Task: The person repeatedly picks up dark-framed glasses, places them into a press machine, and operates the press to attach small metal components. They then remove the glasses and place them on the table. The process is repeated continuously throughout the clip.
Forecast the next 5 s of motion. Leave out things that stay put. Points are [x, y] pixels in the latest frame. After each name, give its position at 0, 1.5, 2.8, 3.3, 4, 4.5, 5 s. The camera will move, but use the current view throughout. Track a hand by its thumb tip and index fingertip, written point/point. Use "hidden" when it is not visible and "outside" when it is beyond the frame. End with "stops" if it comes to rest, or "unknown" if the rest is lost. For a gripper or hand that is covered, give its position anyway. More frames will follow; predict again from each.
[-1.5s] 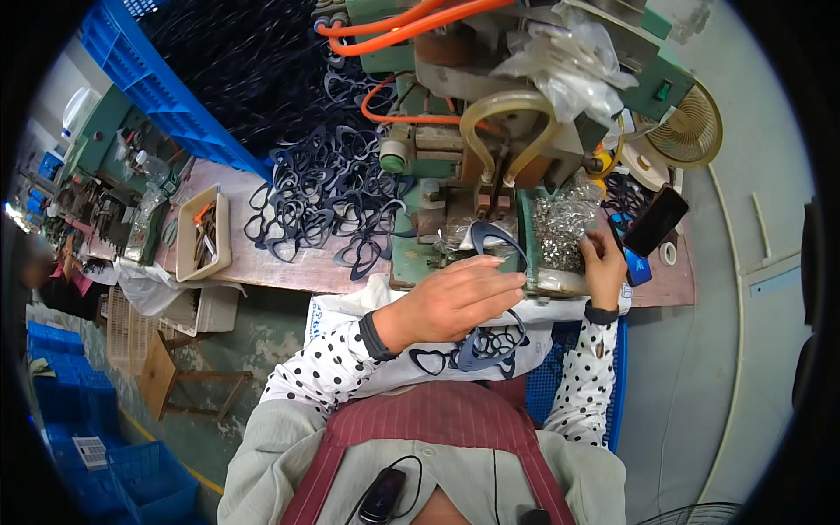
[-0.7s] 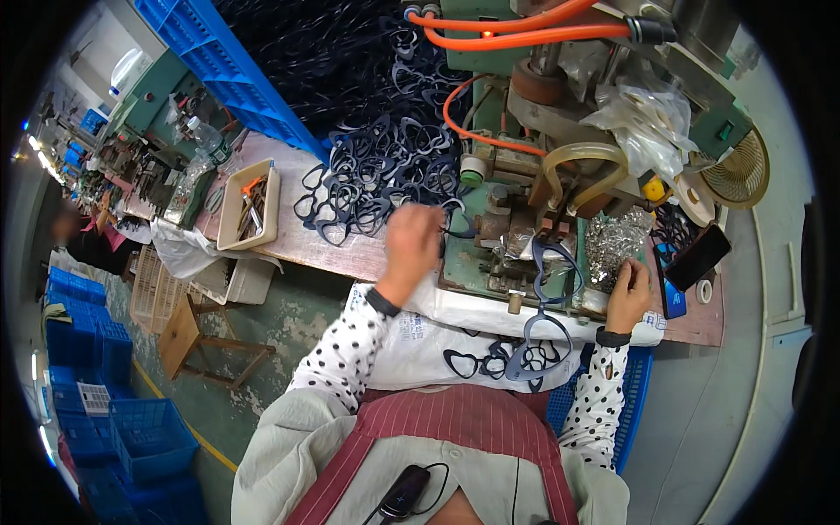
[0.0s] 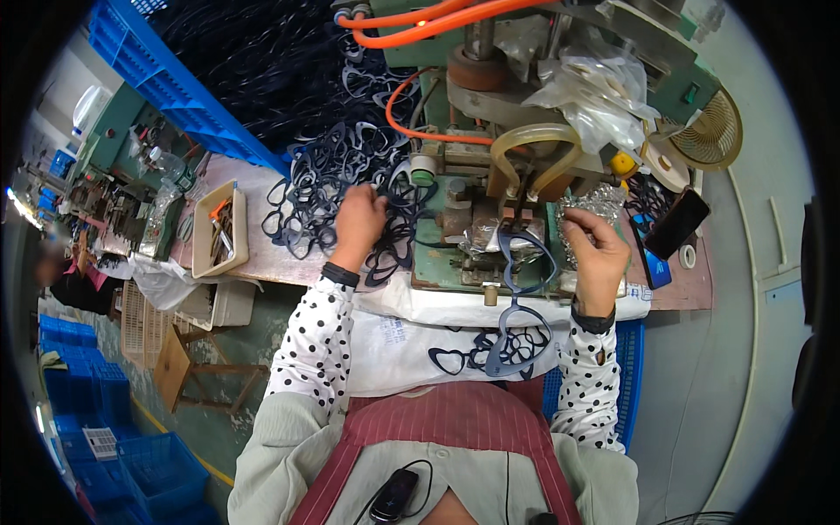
dark blue glasses frame: [381, 197] [525, 304] [516, 300] [516, 300] hidden hidden hidden
dark blue glasses frame: hidden hidden [343, 180] [331, 165] [498, 393] [515, 302] [518, 300]
left hand: [384, 198]/[371, 200] [518, 323]/[540, 306] [353, 180]/[345, 184] [336, 172]/[332, 171] [488, 418]/[508, 427] [507, 311]/[539, 302] [506, 308]/[538, 296]
right hand: [568, 226]/[567, 211] [588, 247]/[593, 248] [573, 228]/[573, 216] [516, 227]/[541, 197] [588, 229]/[600, 212] [615, 235]/[624, 222] [606, 248]/[614, 238]

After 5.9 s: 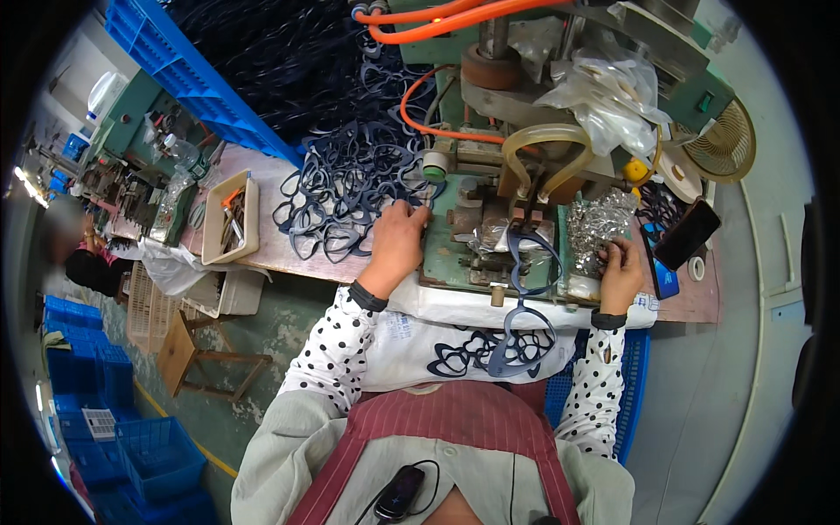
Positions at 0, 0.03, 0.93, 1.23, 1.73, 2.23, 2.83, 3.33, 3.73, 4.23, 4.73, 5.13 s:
dark blue glasses frame: [415, 199] [414, 200] [418, 224] [499, 288] [465, 262] [530, 300] [522, 301] [522, 301] [522, 301] [522, 301] hidden hidden
dark blue glasses frame: hidden hidden hidden hidden hidden hidden [386, 254] [381, 258] [387, 208] [376, 183] [530, 303] [529, 301]
left hand: [414, 230]/[424, 219] [413, 230]/[423, 219] [417, 212]/[419, 198] [491, 291]/[511, 280] [481, 259]/[499, 243] [515, 308]/[547, 299] [475, 294]/[488, 282] [375, 283]/[379, 272] [391, 205]/[387, 201] [390, 190]/[394, 190] [525, 321]/[542, 305] [522, 314]/[544, 300]
right hand: [612, 245]/[613, 240] [612, 246]/[613, 241] [529, 235]/[554, 207] [519, 224]/[552, 193] [526, 228]/[560, 191] [616, 245]/[623, 236] [610, 244]/[613, 244] [612, 248]/[614, 240] [591, 237]/[594, 226] [527, 230]/[555, 198] [576, 225]/[601, 194] [598, 257]/[609, 248]

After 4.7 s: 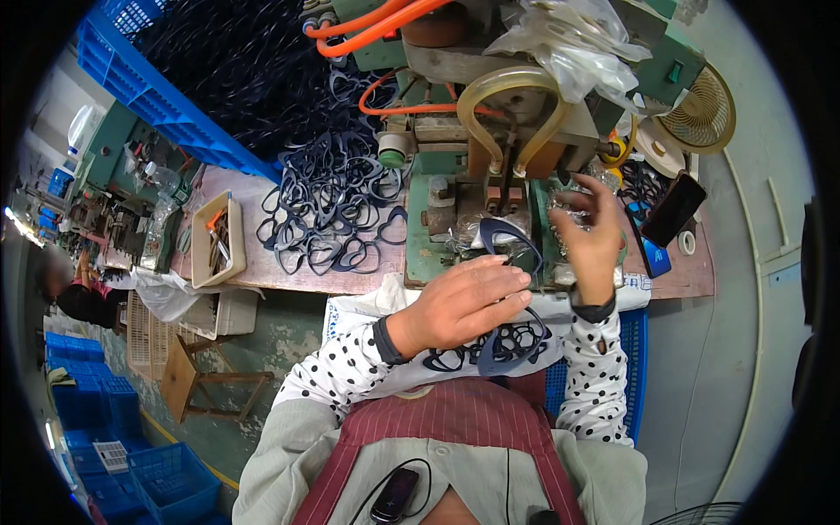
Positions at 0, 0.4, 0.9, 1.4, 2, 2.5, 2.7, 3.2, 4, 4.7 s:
dark blue glasses frame: hidden hidden hidden [360, 189] [414, 246] [485, 289] [508, 306] [515, 295] [506, 297] [506, 297]
dark blue glasses frame: hidden hidden hidden hidden hidden hidden hidden hidden [341, 192] [400, 239]
left hand: [510, 315]/[525, 297] [507, 307]/[526, 292] [433, 266]/[432, 257] [381, 194]/[370, 195] [416, 244]/[421, 225] [481, 294]/[495, 284] [506, 315]/[524, 304] [513, 308]/[531, 293] [358, 206]/[358, 195] [407, 231]/[410, 210]
right hand: [555, 213]/[578, 179] [583, 242]/[593, 232] [592, 228]/[593, 226] [593, 234]/[592, 228] [541, 229]/[538, 211] [501, 221]/[531, 188] [537, 218]/[563, 176] [576, 240]/[587, 235] [585, 232]/[587, 225] [515, 233]/[524, 206]

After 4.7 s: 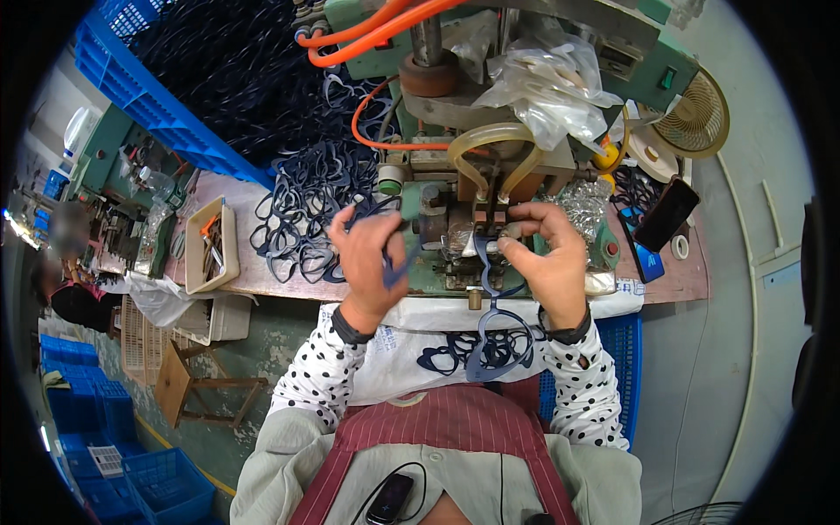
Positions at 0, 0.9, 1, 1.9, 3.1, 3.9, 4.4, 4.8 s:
dark blue glasses frame: [391, 247] [354, 166] [395, 223] [505, 305] [498, 304] [498, 304] hidden hidden
dark blue glasses frame: hidden hidden hidden hidden [291, 183] [352, 177] [418, 266] [500, 304]
left hand: [398, 239]/[401, 218] [392, 179]/[402, 156] [414, 208]/[416, 183] [506, 319]/[526, 298] [310, 190]/[303, 186] [364, 194]/[343, 179] [426, 270]/[433, 252] [497, 316]/[515, 301]
right hand: [505, 240]/[514, 213] [489, 231]/[517, 194] [485, 229]/[514, 191] [584, 217]/[597, 202] [592, 236]/[595, 231] [504, 238]/[527, 209] [491, 232]/[521, 193] [586, 218]/[603, 200]

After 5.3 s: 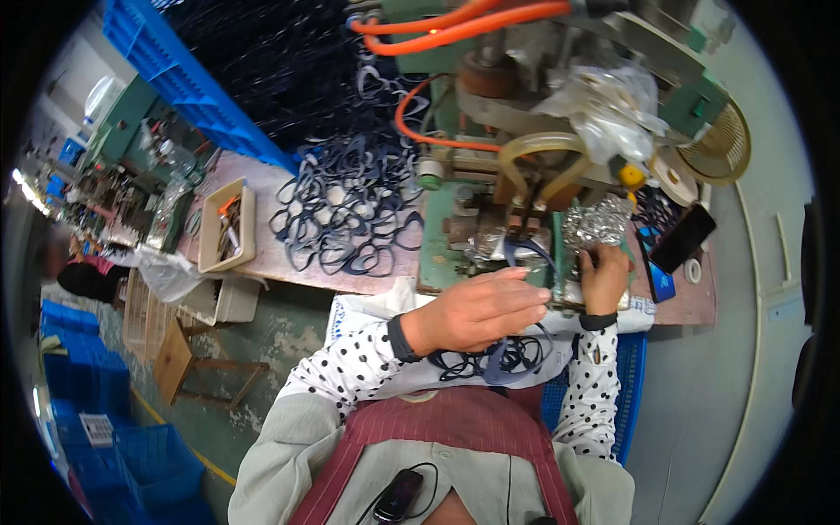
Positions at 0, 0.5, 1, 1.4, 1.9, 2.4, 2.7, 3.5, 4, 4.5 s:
dark blue glasses frame: hidden hidden [308, 220] [320, 215] [351, 181] [500, 315] [525, 303] [520, 310] stops
dark blue glasses frame: hidden hidden hidden hidden hidden hidden hidden hidden [326, 234] [382, 236]
left hand: [519, 328]/[544, 309] [344, 213]/[337, 213] [322, 225]/[314, 227] [331, 214]/[332, 222] [358, 191]/[325, 164] [503, 331]/[508, 325] [522, 321]/[534, 303] [519, 332]/[532, 311] [333, 242]/[337, 228] [383, 222]/[380, 224]
right hand: [585, 255]/[592, 250] [606, 248]/[606, 245] [589, 239]/[590, 228] [543, 247]/[561, 217] [517, 236]/[548, 200] [600, 242]/[615, 224] [615, 246]/[627, 232] [588, 251]/[593, 251] [602, 247]/[604, 248] [588, 243]/[592, 239]

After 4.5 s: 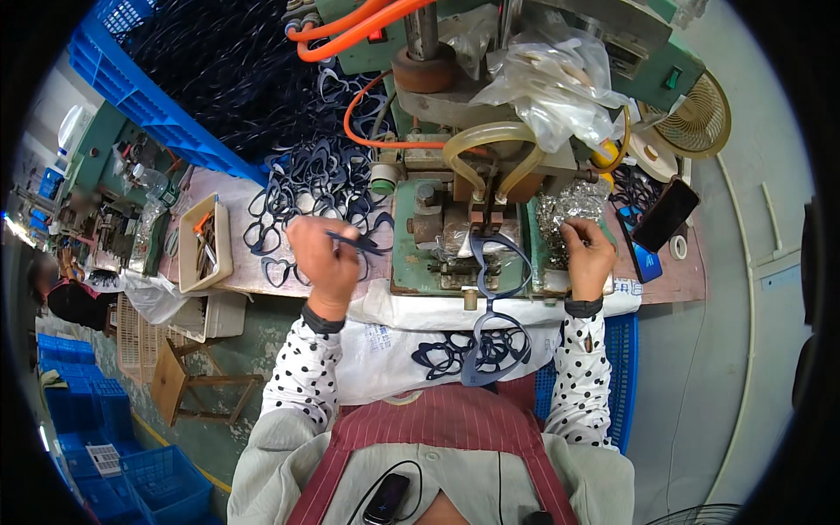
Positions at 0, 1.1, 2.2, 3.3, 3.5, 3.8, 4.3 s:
dark blue glasses frame: [349, 241] [388, 145] [402, 150] [410, 154] [408, 153] [420, 177] [422, 156]
left hand: [349, 227]/[346, 230] [383, 160]/[391, 161] [398, 166]/[401, 165] [403, 170]/[403, 164] [404, 169]/[404, 163] [410, 182]/[406, 176] [417, 172]/[416, 163]
right hand: [565, 227]/[569, 223] [486, 226]/[515, 194] [487, 228]/[521, 182] [533, 223]/[538, 207] [558, 218]/[556, 209] [526, 223]/[529, 214] [492, 225]/[524, 196]

